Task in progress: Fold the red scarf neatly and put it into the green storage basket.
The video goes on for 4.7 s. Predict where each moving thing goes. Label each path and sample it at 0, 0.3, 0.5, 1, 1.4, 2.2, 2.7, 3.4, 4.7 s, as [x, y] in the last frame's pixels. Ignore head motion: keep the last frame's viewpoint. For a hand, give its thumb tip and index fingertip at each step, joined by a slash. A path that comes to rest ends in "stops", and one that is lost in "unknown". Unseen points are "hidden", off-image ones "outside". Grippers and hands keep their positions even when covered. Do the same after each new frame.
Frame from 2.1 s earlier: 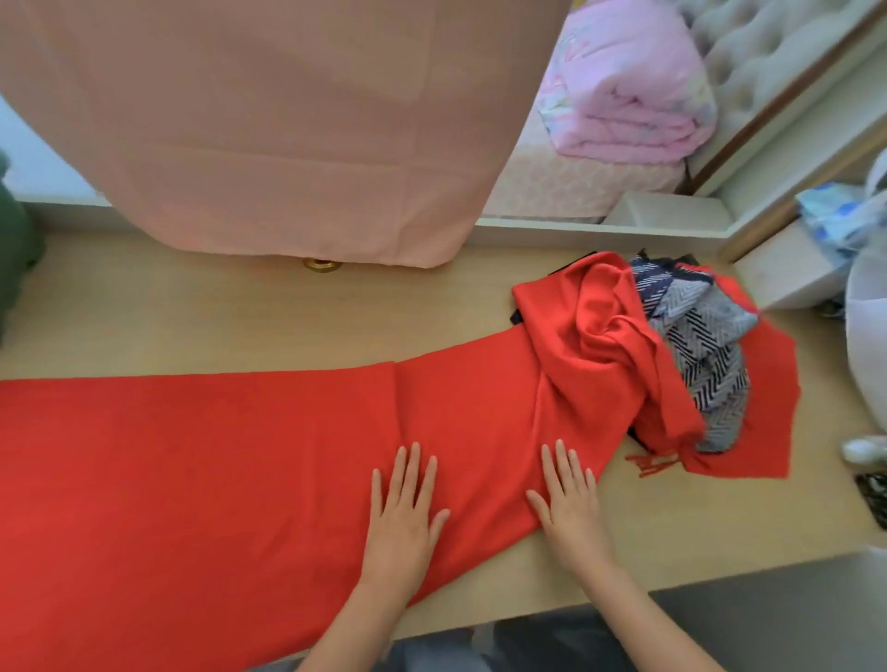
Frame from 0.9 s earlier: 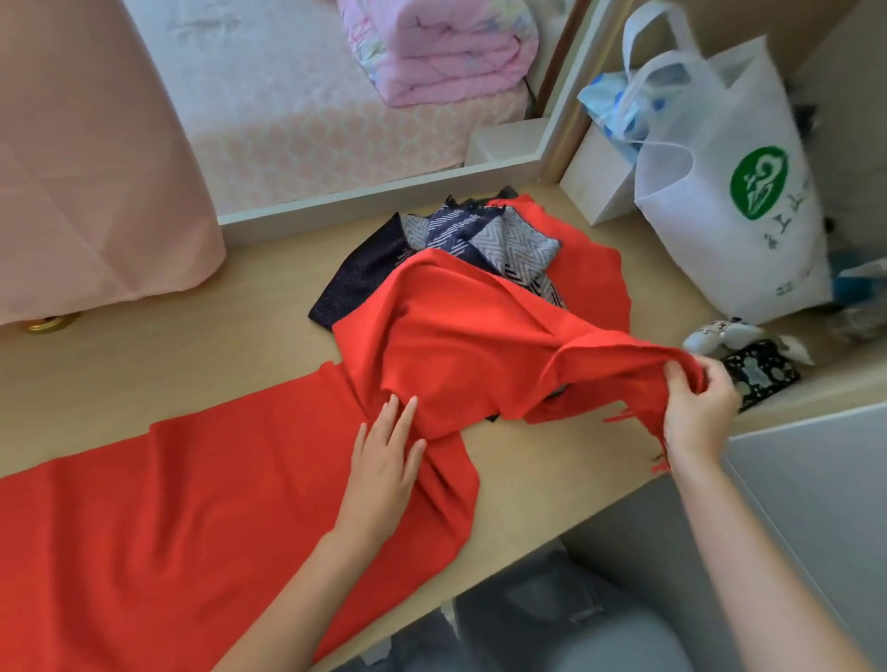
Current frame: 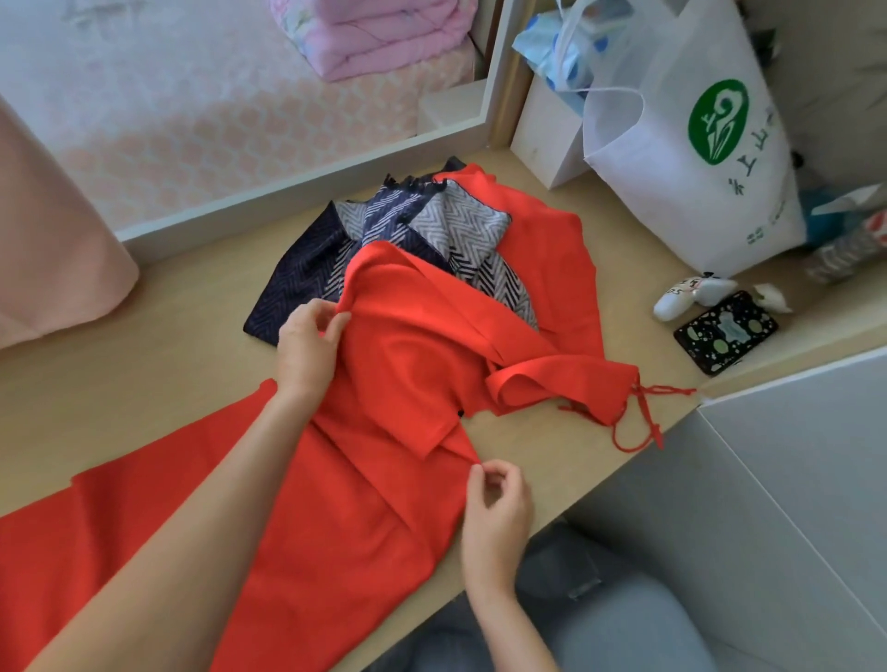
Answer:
red fringed scarf: [353, 492] [379, 488] [385, 481] [386, 475] [336, 489] [135, 603] [26, 665] outside outside
left hand: [346, 311]/[340, 308] [392, 312]/[370, 307] [394, 310]/[359, 286] [372, 330]/[339, 293] [440, 373]/[448, 358] [198, 570]/[215, 551] outside outside outside
right hand: [476, 465]/[477, 467] [517, 533]/[530, 531] [530, 488]/[550, 479] [564, 425]/[591, 397] [567, 376]/[566, 372] [284, 420]/[277, 416] [181, 531]/[139, 512] [54, 541]/[39, 540] outside

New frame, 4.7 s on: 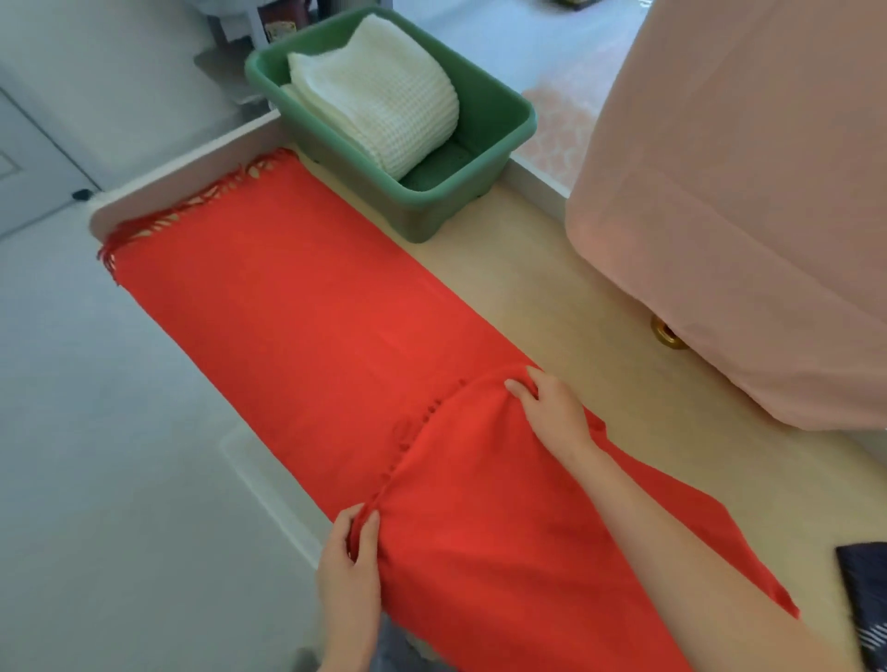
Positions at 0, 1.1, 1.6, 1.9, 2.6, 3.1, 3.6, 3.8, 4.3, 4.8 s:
red fringed scarf: [430, 450] [303, 317] [298, 317] [296, 313] [341, 339] [437, 394] [471, 438] [476, 439] [456, 426] [457, 414]
left hand: [373, 511]/[377, 506] [108, 252]/[100, 250] [107, 247]/[96, 249] [173, 252]/[170, 234] [337, 315]/[327, 285] [458, 418]/[438, 382] [468, 394]/[453, 366] [468, 402]/[454, 363] [466, 327]/[477, 307] [475, 312]/[476, 310]
right hand: [508, 380]/[512, 387] [293, 169]/[292, 149] [282, 163]/[285, 155] [290, 196]/[291, 168] [416, 323]/[433, 288] [546, 418]/[554, 377] [555, 411]/[562, 410] [589, 369]/[590, 374] [556, 362]/[567, 362] [556, 357]/[559, 361]

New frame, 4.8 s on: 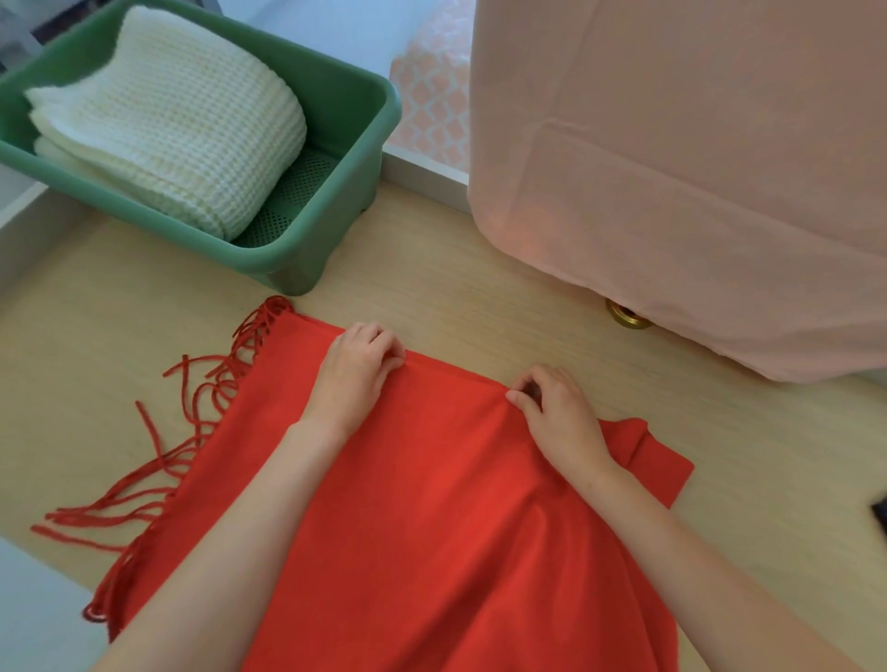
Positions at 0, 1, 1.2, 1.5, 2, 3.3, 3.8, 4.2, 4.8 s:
red fringed scarf: [409, 506] [393, 490] [392, 489] [392, 490] [392, 497] [415, 528] [406, 535] [412, 524] [431, 537]
left hand: [396, 363]/[396, 361] [402, 333]/[398, 339] [393, 339]/[391, 331] [389, 381]/[378, 343] [400, 383]/[381, 342] [534, 471]/[530, 425] [532, 477]/[534, 443] [519, 470]/[512, 426] [527, 472]/[511, 427]
right hand: [509, 390]/[514, 393] [459, 348]/[463, 353] [460, 353]/[467, 356] [461, 366]/[468, 371] [473, 360]/[481, 363] [546, 606]/[516, 566] [597, 507]/[618, 515] [784, 558]/[771, 562] [673, 547]/[687, 560]

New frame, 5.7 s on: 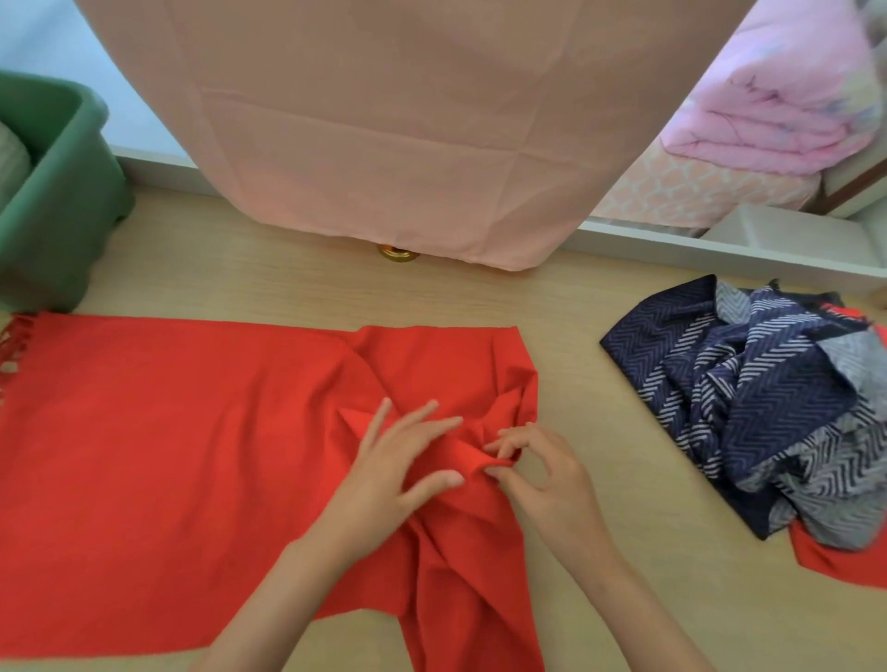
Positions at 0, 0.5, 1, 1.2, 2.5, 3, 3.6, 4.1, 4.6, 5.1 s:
red fringed scarf: [277, 478] [276, 478] [331, 472] [359, 469] [430, 465] [430, 468] [445, 468] [456, 473] [443, 461] [487, 454]
left hand: [461, 467]/[464, 420] [380, 397]/[391, 418] [422, 388]/[433, 392] [448, 378]/[451, 384] [607, 543]/[599, 507] [570, 518]/[580, 517] [595, 491]/[612, 494] [568, 492]/[581, 497] [564, 516]/[541, 491] [662, 421]/[657, 390]
right hand: [487, 467]/[500, 459] [495, 487]/[512, 484] [615, 460]/[620, 462] [646, 423]/[663, 444] [624, 530]/[639, 512] [633, 539]/[636, 540] [576, 613]/[640, 525] [758, 614]/[766, 589] [768, 624]/[764, 592] [709, 549]/[731, 559]

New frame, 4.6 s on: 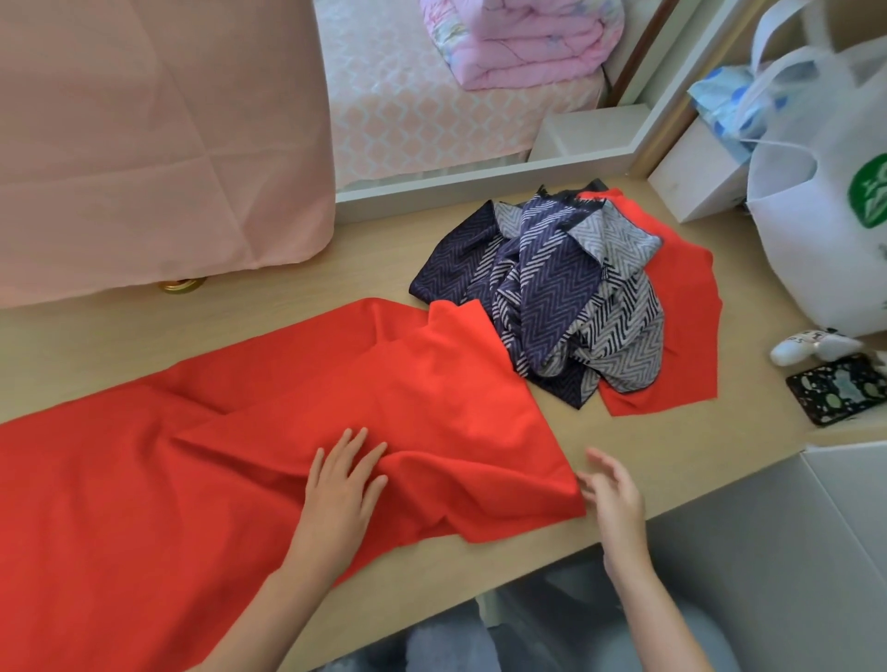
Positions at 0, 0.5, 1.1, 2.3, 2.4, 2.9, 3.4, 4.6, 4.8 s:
red fringed scarf: [277, 464] [292, 444] [337, 406] [447, 394] [452, 389] [469, 395] [399, 423] [338, 448] [348, 445]
left hand: [386, 466]/[382, 450] [457, 349]/[451, 323] [496, 323]/[483, 321] [546, 273]/[556, 255] [547, 265]/[556, 252] [553, 280]/[562, 242] [414, 305]/[430, 292] [280, 340]/[273, 337] [281, 335]/[272, 326]
right hand: [586, 475]/[578, 452] [515, 439]/[526, 441] [489, 457]/[492, 459] [592, 456]/[598, 459] [607, 452]/[617, 462] [641, 439]/[644, 440] [504, 357]/[494, 341] [422, 290]/[428, 291] [430, 297]/[429, 292]

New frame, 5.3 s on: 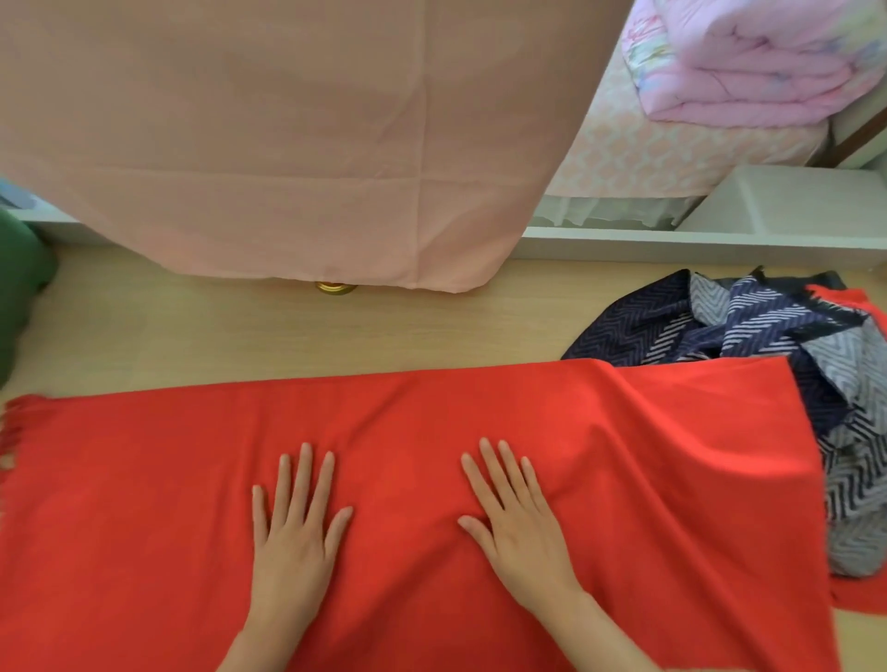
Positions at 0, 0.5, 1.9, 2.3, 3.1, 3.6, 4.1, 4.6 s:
red fringed scarf: [416, 513] [416, 513] [416, 513] [416, 513] [359, 495] [358, 484] [390, 518] [381, 528]
left hand: [346, 504]/[329, 458] [302, 587]/[302, 530] [260, 559]/[251, 503] outside/[419, 658] [388, 567]/[392, 579] [386, 544]/[390, 553] [379, 539]/[386, 485] [353, 575]/[357, 510]
right hand: [462, 512]/[470, 457] outside/[477, 603] [501, 585]/[522, 530] outside/[514, 663] outside/[471, 652] [451, 621]/[454, 617] outside [515, 624]/[554, 553]

